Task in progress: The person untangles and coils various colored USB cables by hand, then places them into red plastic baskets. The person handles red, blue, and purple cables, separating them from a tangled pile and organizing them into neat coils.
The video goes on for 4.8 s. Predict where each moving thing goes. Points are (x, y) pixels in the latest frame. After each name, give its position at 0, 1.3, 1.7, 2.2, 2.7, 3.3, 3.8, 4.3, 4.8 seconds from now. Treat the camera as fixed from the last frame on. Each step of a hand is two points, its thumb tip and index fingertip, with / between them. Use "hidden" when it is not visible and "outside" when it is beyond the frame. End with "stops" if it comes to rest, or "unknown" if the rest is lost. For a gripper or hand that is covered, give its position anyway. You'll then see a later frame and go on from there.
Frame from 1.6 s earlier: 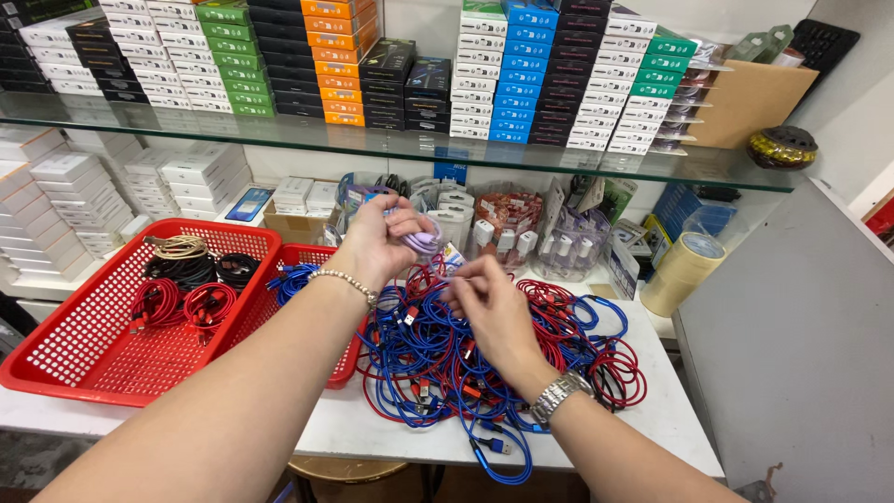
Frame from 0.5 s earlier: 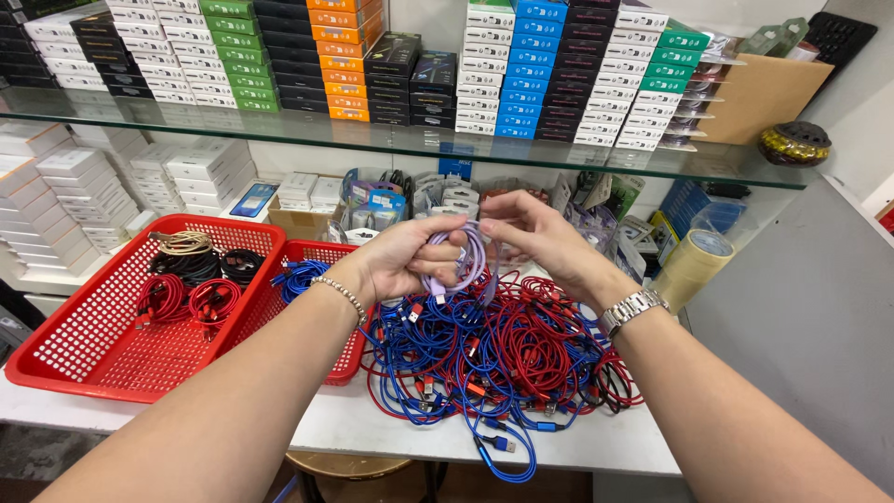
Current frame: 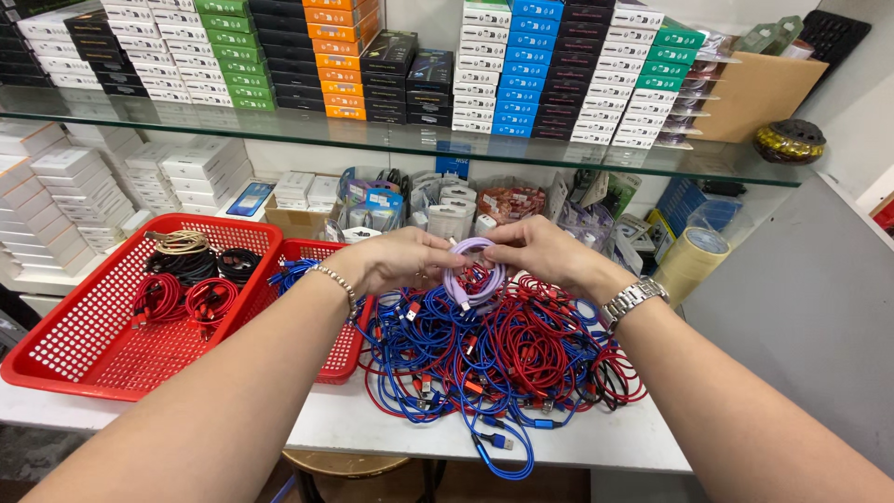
light purple USB cable: (474, 272) (478, 243) (467, 228) (479, 242) (456, 253) (389, 257) (321, 276) (252, 277) (206, 275)
left hand: (464, 254)/(470, 264) (470, 247)/(471, 238) (450, 224)/(455, 226) (460, 240)/(466, 245) (443, 246)/(445, 254) (387, 267)/(389, 266) (298, 270)/(302, 266) (231, 280)/(235, 271) (175, 280)/(179, 271)
right hand: (482, 254)/(471, 256) (469, 267)/(480, 263) (503, 264)/(503, 265) (498, 257)/(481, 243) (464, 261)/(458, 257) (392, 262)/(385, 260) (340, 265)/(341, 260) (266, 266)/(272, 262) (227, 266)/(233, 263)

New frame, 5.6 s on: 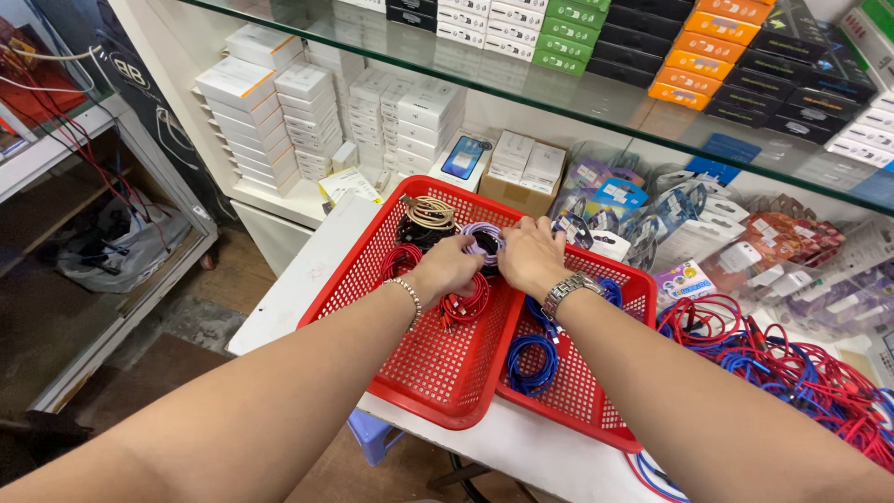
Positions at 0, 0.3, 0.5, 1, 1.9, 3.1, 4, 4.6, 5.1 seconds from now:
red multi-head USB cable: hidden hidden hidden (870, 414) outside (848, 330) (721, 327) outside outside
left hand: (478, 260)/(474, 244) (525, 248)/(529, 242) (609, 284)/(612, 277) (845, 393)/(848, 394) (842, 343)/(844, 338) (813, 294)/(837, 314) (759, 271)/(785, 279) (834, 286)/(820, 317) (867, 359)/(846, 378)
right hand: (502, 254)/(501, 242) (528, 249)/(529, 234) (609, 281)/(609, 267) (893, 435)/outside outside outside (788, 328)/(773, 321) outside outside

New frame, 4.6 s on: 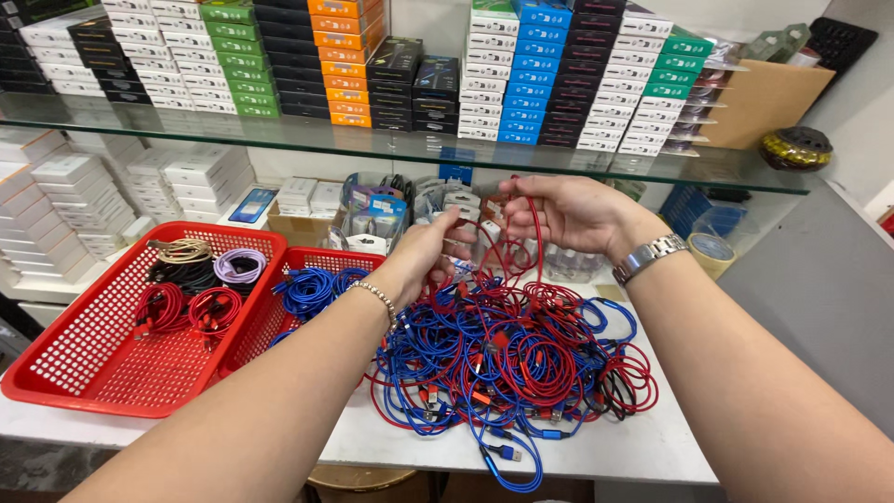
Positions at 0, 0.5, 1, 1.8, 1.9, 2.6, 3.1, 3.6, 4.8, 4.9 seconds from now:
red multi-head USB cable: (503, 249) (543, 257) (540, 244) (495, 272) (493, 267) (480, 282) (489, 258) (523, 264) (508, 243) (502, 248)
left hand: (454, 214)/(470, 241) (487, 258)/(495, 278) (514, 296)/(511, 300) (484, 229)/(489, 250) (482, 231)/(489, 249) (486, 251)/(487, 279) (452, 228)/(466, 254) (519, 265)/(509, 288) (456, 204)/(469, 225) (487, 226)/(493, 249)
right hand: (526, 181)/(508, 190) (607, 198)/(581, 203) (584, 205)/(560, 210) (506, 290)/(503, 297) (499, 283)/(489, 296) (528, 268)/(514, 276) (581, 290)/(557, 307) (558, 260)/(542, 266) (598, 274)/(585, 285) (567, 264)/(558, 254)

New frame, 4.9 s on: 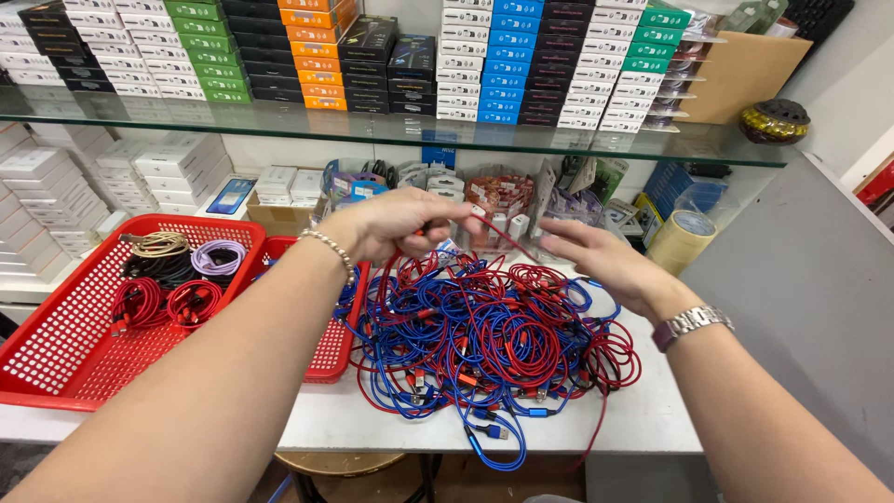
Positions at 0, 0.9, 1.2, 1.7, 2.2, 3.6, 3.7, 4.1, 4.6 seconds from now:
red multi-head USB cable: (482, 231) (440, 237) (481, 234) (441, 237) (481, 217) (492, 258) (487, 234) (482, 265) (464, 227)
left hand: (466, 208)/(474, 232) (458, 181)/(475, 196) (481, 197)/(502, 236) (463, 206)/(480, 215) (471, 163)/(500, 167) (497, 202)/(504, 229) (478, 175)/(492, 190) (488, 238)/(477, 273) (460, 167)/(476, 186)
right hand: (548, 244)/(540, 235) (458, 282)/(441, 309) (557, 172)/(550, 186) (478, 274)/(457, 303) (494, 261)/(483, 270) (534, 235)/(535, 249) (515, 251)/(510, 264) (512, 248)/(498, 266) (476, 282)/(472, 284)

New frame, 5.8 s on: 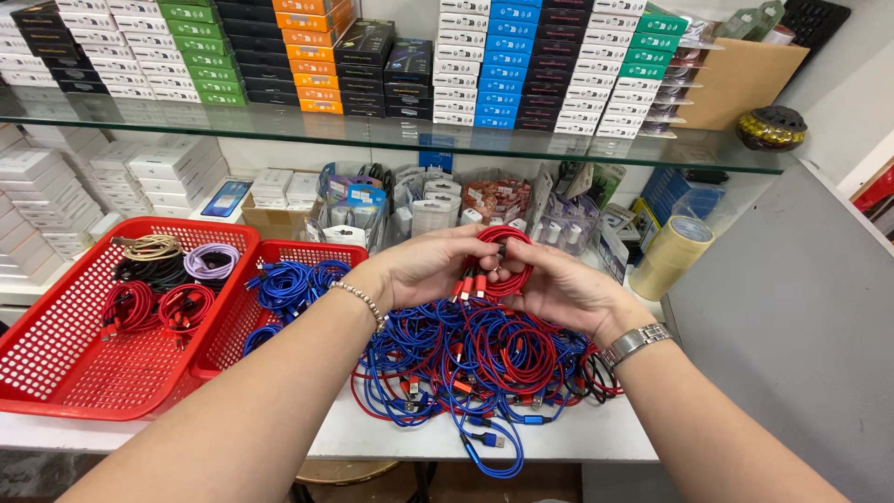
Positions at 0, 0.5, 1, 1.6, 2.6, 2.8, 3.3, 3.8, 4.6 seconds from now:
red multi-head USB cable: (499, 263) (485, 273) (440, 277) (282, 272) (193, 302) (194, 299) (188, 306) stops
red multi-head USB cable: (513, 351) (513, 351) (513, 351) (513, 351) (513, 351) (513, 351) (513, 351) (513, 351) (541, 291)
left hand: (494, 245)/(505, 243) (489, 261)/(495, 266) (438, 262)/(434, 250) (269, 276)/(269, 268) (190, 311)/(186, 307) (197, 285)/(190, 278) (327, 255)/(332, 254) (440, 270)/(443, 271) (499, 304)/(496, 287)
right hand: (515, 240)/(496, 250) (499, 258)/(488, 261) (458, 270)/(458, 263) (316, 266)/(317, 263) (229, 300)/(231, 296) (226, 291)/(233, 283) (335, 264)/(338, 270) (479, 293)/(527, 313) (579, 209)/(576, 214)

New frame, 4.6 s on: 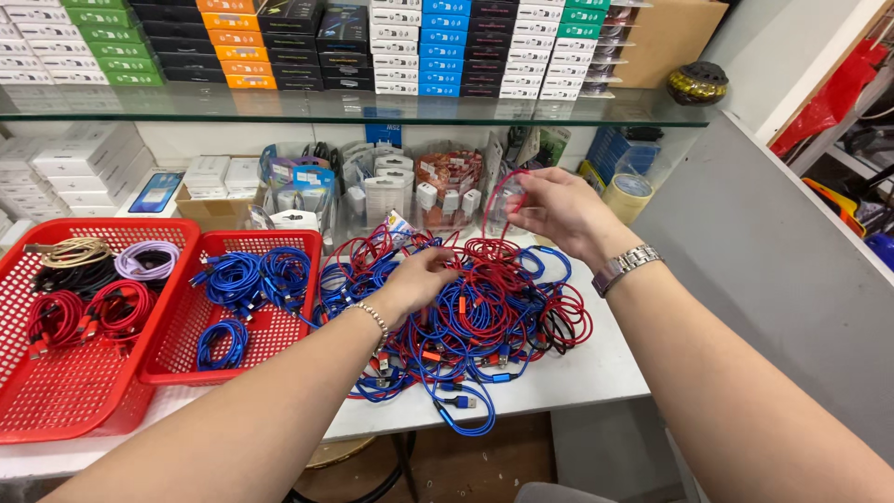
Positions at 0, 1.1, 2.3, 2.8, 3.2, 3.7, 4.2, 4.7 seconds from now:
red multi-head USB cable: (489, 258) (411, 203) (407, 231) (425, 235) (402, 212) (323, 219) (330, 236) (340, 226)
left hand: (454, 276)/(450, 260) (399, 171)/(417, 185) (296, 187)/(320, 170) (412, 204)/(426, 222) (369, 221)/(370, 248) (281, 185)/(310, 169) (313, 203)/(314, 192) (344, 186)/(363, 186)
right hand: (522, 175)/(520, 180) (416, 213)/(407, 223) (594, 178)/(599, 195) (485, 241)/(494, 221) (483, 172)/(473, 183) (460, 244)/(460, 246) (406, 289)/(405, 298) (409, 299)/(401, 314)

